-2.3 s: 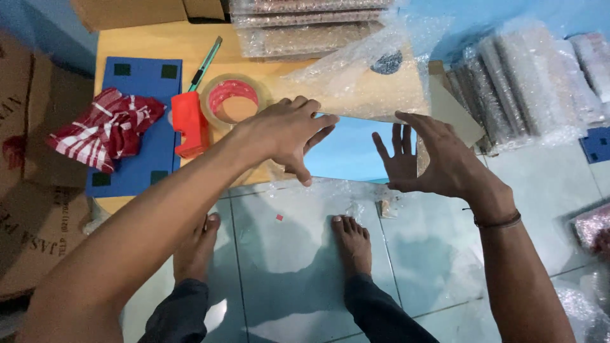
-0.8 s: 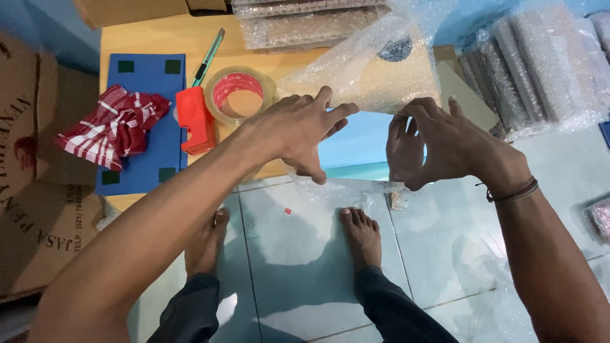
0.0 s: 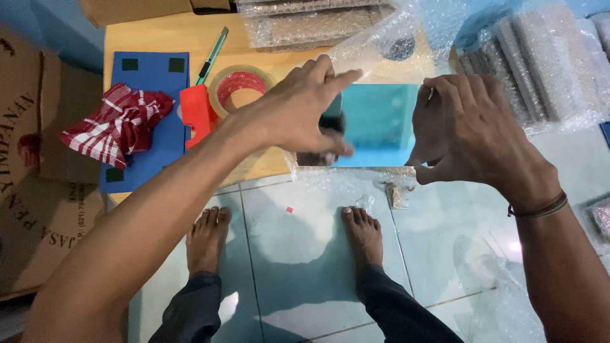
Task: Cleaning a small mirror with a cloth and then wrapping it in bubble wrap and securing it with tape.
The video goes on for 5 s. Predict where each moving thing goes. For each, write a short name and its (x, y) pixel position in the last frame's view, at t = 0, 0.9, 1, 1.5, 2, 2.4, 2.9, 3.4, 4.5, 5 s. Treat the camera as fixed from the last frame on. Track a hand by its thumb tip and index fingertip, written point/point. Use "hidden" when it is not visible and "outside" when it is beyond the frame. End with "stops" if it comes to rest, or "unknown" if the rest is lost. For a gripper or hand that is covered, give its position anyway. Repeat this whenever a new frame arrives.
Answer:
rectangular mirror with blue backing: (369, 125) (399, 106) (399, 108) (401, 110) (378, 133) (370, 134) (369, 129) stops
left hand: (342, 157)/(357, 72) (320, 42)/(343, 106) (323, 78)/(340, 107) (327, 164)/(362, 91) (318, 174)/(361, 118) (310, 171)/(352, 119) (310, 169)/(351, 115) (307, 166)/(352, 114) (306, 161)/(348, 113) (330, 180)/(343, 137)
right hand: (427, 173)/(428, 88) (446, 106)/(503, 54) (447, 102)/(504, 58) (462, 151)/(516, 69) (427, 187)/(420, 96) (412, 181)/(406, 102) (411, 176)/(405, 101) (410, 174)/(406, 101) (409, 174)/(407, 102) (387, 201)/(384, 158)

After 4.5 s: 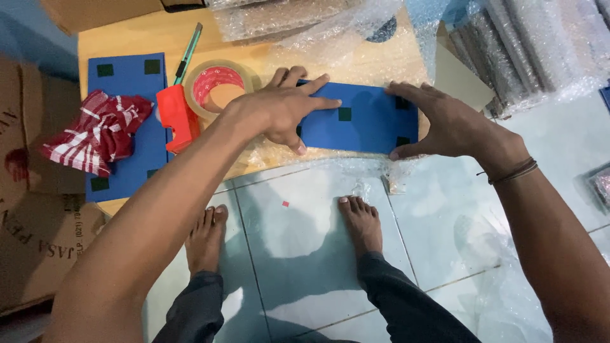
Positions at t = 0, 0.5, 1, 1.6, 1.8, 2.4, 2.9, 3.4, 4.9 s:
rectangular mirror with blue backing: (351, 116) (350, 117) (350, 117) (347, 119) (345, 118) (338, 118) (343, 117) (344, 120) (348, 116)
clear bubble wrap sheet: (349, 72) (349, 72) (349, 75) (344, 72) (344, 70) (332, 70) (340, 68) (343, 70) (346, 60)
left hand: (294, 156)/(334, 104) (316, 174)/(328, 129) (310, 165)/(313, 150) (310, 139)/(312, 132) (313, 140)/(315, 115) (310, 143)/(297, 121) (291, 158)/(281, 152) (308, 142)/(293, 140) (174, 130)/(185, 80)
right hand: (399, 162)/(393, 89) (380, 191)/(372, 148) (388, 160)/(378, 158) (387, 135)/(386, 122) (388, 130)/(385, 119) (340, 137)/(354, 141) (335, 135)/(360, 138) (333, 132)/(359, 140) (335, 126)/(363, 136)

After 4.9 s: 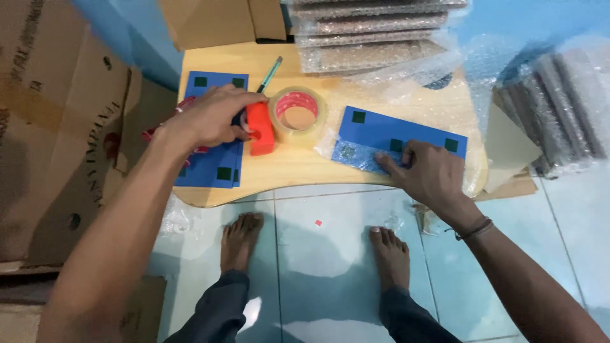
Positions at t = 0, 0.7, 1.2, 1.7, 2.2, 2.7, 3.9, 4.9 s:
red tape dispenser: (259, 128) (287, 142) (335, 152) (339, 152) (335, 151) (342, 144) (349, 141) (349, 144)
left hand: (246, 137)/(264, 98) (273, 153)/(271, 120) (328, 166)/(324, 129) (330, 162)/(328, 128) (325, 166)/(323, 127) (331, 156)/(331, 119) stops
right hand: (384, 155)/(408, 167) (392, 151)/(400, 154) (355, 174)/(355, 154) (358, 173)/(356, 166) (368, 169)/(358, 180) (383, 174)/(374, 185) (404, 158)/(398, 170) (389, 170)/(381, 180)

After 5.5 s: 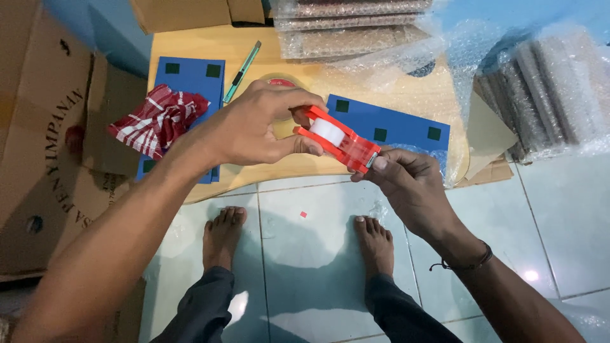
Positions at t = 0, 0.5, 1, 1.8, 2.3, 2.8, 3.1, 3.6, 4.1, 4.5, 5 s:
red tape dispenser: (337, 139) (340, 141) (255, 95) (207, 121) (212, 121) stops
small piece of clear tape: (376, 162) (376, 164) (430, 136) (408, 143) (393, 153) (378, 153) (365, 125) (364, 144) stops
left hand: (313, 150)/(322, 110) (316, 153)/(326, 111) (234, 110)/(236, 75) (186, 129)/(187, 98) (318, 139)/(324, 119) (377, 139)/(374, 147) (364, 119)/(360, 126) (361, 141)/(349, 144) (362, 139)/(356, 140) (355, 142)/(354, 117) (362, 137)/(358, 124)
right hand: (380, 160)/(371, 172) (384, 162)/(376, 169) (432, 150)/(428, 149) (408, 157)/(408, 141) (395, 162)/(417, 129) (381, 158)/(406, 131) (394, 148)/(415, 134) (371, 148)/(391, 139) stops

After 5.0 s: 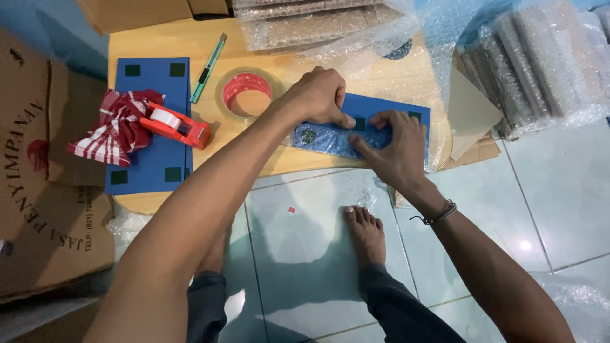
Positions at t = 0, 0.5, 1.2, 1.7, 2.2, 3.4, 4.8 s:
clear bubble wrap sheet: (367, 73) (365, 74) (364, 76) (369, 78) (369, 75) (373, 76) (363, 141)
left hand: (343, 125)/(337, 112) (343, 134)/(336, 114) (346, 113)/(339, 104) (339, 86)/(337, 49) (357, 73)/(346, 27) (376, 32)/(386, 18) (338, 205)/(325, 187)
right hand: (351, 138)/(372, 124) (370, 124)/(385, 122) (419, 113)/(433, 108) (422, 126)/(437, 118) (423, 124)/(437, 118) (372, 160)/(388, 142) (405, 197)/(401, 194)

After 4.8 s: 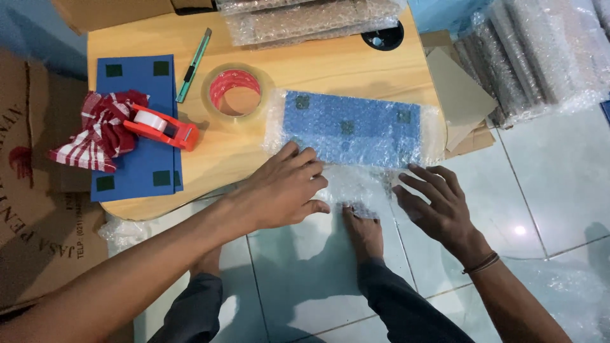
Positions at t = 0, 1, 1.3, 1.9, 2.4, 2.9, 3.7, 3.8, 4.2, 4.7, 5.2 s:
rectangular mirror with blue backing: (350, 129) (350, 129) (349, 129) (348, 139) (359, 162) (369, 152) (354, 127) (352, 128) (346, 133) stops
clear bubble wrap sheet: (352, 138) (351, 132) (351, 133) (351, 140) (362, 162) (370, 155) (359, 127) (356, 128) (349, 133) stops
left hand: (329, 204)/(316, 186) (324, 204)/(332, 154) (328, 184)/(331, 149) (306, 165)/(333, 144) (313, 173)/(341, 165) (319, 152)/(338, 133) (311, 122)/(326, 94) (312, 121)/(327, 91) (321, 139)/(323, 118) (327, 133)/(327, 134) (328, 146)/(327, 140)
right hand: (397, 193)/(393, 189) (374, 169)/(366, 148) (378, 174)/(372, 155) (385, 173)/(376, 164) (409, 186)/(403, 182) (425, 156)/(433, 151) (371, 140)/(364, 139) (370, 137)/(364, 136) (368, 130)/(361, 128) (374, 137)/(362, 119) (364, 158)/(370, 121)

